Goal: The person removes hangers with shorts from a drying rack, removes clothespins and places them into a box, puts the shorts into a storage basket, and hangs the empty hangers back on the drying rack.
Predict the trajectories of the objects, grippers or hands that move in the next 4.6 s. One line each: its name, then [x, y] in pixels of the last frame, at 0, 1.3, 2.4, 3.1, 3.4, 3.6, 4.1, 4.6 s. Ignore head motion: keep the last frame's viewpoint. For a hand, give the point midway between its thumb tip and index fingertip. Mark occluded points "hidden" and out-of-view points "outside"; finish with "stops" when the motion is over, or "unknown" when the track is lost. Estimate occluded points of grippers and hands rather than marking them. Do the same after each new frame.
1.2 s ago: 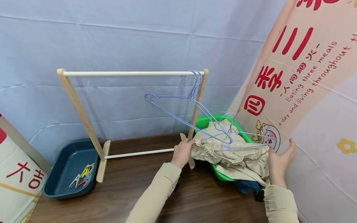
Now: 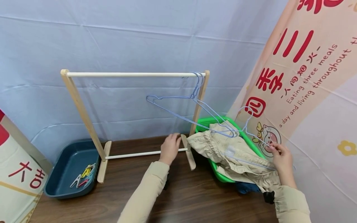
light blue wire hanger: [247, 144] [260, 142] [271, 142] [287, 133] [289, 125] [287, 121] [253, 115] [206, 113]
left hand: [184, 136] [100, 118] [91, 119] stops
right hand: [275, 146] [286, 152] [305, 148] [319, 149] [315, 142] [315, 137] [281, 129] [242, 122]

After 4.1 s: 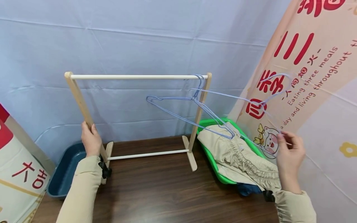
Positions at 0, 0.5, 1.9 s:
light blue wire hanger: [255, 117] [208, 114] hidden
right hand: [283, 131] [244, 124] unknown

